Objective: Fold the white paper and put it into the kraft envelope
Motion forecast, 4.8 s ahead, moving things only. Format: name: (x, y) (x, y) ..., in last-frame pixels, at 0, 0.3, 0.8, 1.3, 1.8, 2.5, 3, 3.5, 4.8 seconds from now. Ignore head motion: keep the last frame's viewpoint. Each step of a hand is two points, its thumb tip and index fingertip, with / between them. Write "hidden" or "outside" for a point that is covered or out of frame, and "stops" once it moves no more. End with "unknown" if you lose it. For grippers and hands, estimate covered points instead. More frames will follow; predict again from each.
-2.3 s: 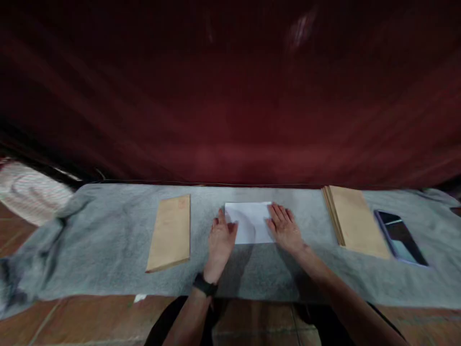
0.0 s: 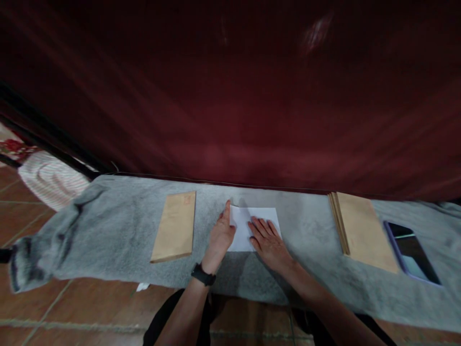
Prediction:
left hand: (233, 227)/(229, 203) (261, 228)/(261, 215) (255, 227)/(253, 212) (250, 226)/(244, 211) (245, 223)/(236, 210) (259, 233)/(259, 217) (251, 225)/(252, 212) (250, 222)/(252, 212) (260, 223)/(258, 208)
right hand: (252, 239)/(248, 225) (255, 239)/(248, 226) (261, 234)/(258, 218) (262, 233)/(265, 217) (263, 232)/(266, 217) (264, 228)/(262, 217) (259, 235)/(256, 222) (252, 267)/(248, 246) (259, 256)/(250, 255)

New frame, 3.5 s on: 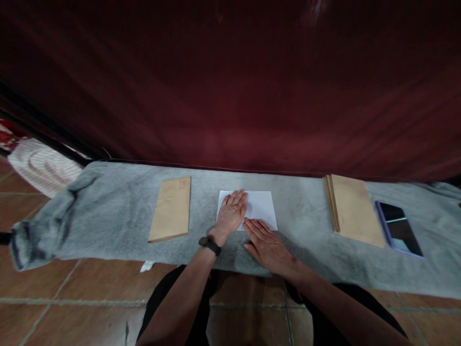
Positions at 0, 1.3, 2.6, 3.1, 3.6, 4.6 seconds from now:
white sheet of paper: (247, 210) (247, 210) (247, 210) (247, 210) (250, 208) (246, 222)
left hand: (244, 205)/(247, 195) (254, 205)/(252, 191) (233, 204)/(226, 192) (233, 204)/(226, 192) (233, 204)/(226, 192) (257, 225)/(264, 216)
right hand: (246, 245)/(242, 227) (252, 235)/(244, 234) (268, 208)/(271, 196) (269, 210)/(269, 211) (267, 209)/(263, 205) (248, 250)/(244, 247)

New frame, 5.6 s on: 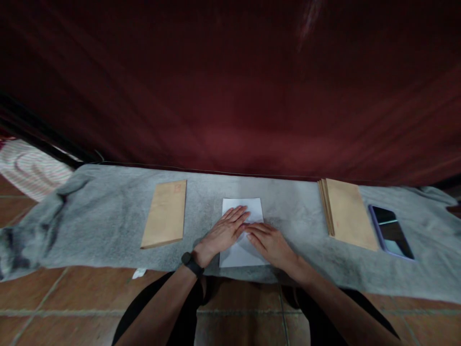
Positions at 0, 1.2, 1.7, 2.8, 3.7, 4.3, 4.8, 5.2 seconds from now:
white sheet of paper: (243, 232) (243, 232) (246, 227) (243, 219) (243, 216) stops
left hand: (245, 229)/(251, 216) (231, 267)/(244, 247) (222, 250)/(237, 237) (233, 239)/(235, 236) (227, 210)/(224, 212) (227, 209)/(224, 210) (236, 211)/(234, 201) (251, 225)/(243, 206)
right hand: (249, 236)/(242, 234) (254, 219)/(251, 207) (261, 215)/(252, 208) (265, 236)/(260, 235) (260, 214)/(262, 217) (243, 226)/(242, 210) (245, 226)/(242, 210) (250, 226)/(246, 209)

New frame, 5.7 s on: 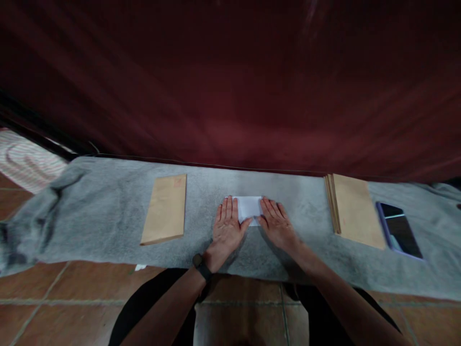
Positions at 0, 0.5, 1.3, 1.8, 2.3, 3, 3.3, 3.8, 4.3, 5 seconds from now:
white sheet of paper: (244, 211) (244, 211) (244, 211) (244, 211) (244, 209) (261, 192) (255, 202) (251, 215) stops
left hand: (249, 219)/(235, 200) (246, 217)/(234, 200) (261, 210)/(263, 198) (236, 206)/(232, 192) (230, 204)/(220, 191) (243, 197)/(240, 190) (242, 208)/(228, 188) (235, 212)/(229, 186) (231, 210)/(231, 190) (252, 221)/(241, 203)
right hand: (261, 218)/(261, 201) (253, 241)/(254, 220) (249, 240)/(253, 220) (250, 239)/(253, 219) (249, 232)/(250, 216) (261, 205)/(254, 210) (268, 205)/(264, 206) (275, 218)/(274, 221) (251, 227)/(249, 211) (259, 225)/(257, 208)

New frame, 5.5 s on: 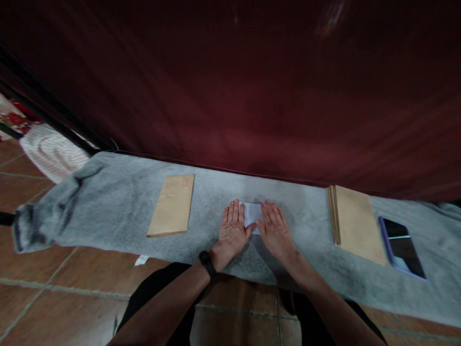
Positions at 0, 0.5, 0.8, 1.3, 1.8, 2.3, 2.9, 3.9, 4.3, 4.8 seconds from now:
left hand: (251, 225)/(243, 205) (254, 236)/(250, 216) (252, 239)/(246, 216) (246, 232)/(244, 214) (242, 231)/(240, 213) (259, 228)/(260, 213) (251, 224)/(246, 205) (232, 225)/(241, 209) (231, 225)/(240, 209) (256, 228)/(257, 211)
right hand: (257, 223)/(260, 207) (257, 226)/(253, 212) (256, 227)/(253, 212) (256, 228)/(255, 211) (257, 241)/(258, 219) (266, 227)/(262, 216) (266, 231)/(265, 214) (252, 233)/(246, 218) (252, 224)/(249, 210) (255, 222)/(254, 207)

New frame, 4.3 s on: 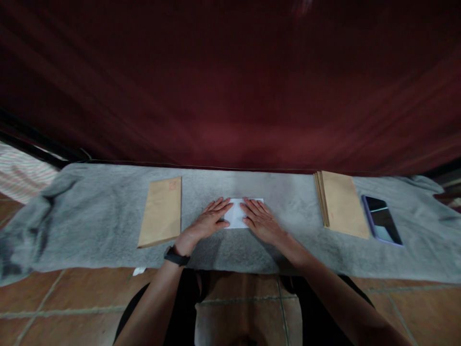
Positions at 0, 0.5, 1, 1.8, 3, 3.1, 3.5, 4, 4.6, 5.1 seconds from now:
left hand: (226, 223)/(233, 206) (249, 223)/(249, 206) (243, 221)/(236, 203) (243, 226)/(238, 211) (247, 237)/(244, 224) (243, 231)/(243, 224) (241, 226)/(243, 224) (212, 197)/(215, 189) (246, 221)/(243, 205) (229, 208)/(231, 200)
right hand: (246, 220)/(241, 206) (249, 216)/(246, 202) (256, 215)/(253, 201) (247, 224)/(240, 214) (240, 207)/(236, 196) (248, 204)/(243, 195) (256, 208)/(255, 206) (257, 212)/(253, 213) (254, 216)/(250, 203) (255, 217)/(253, 202)

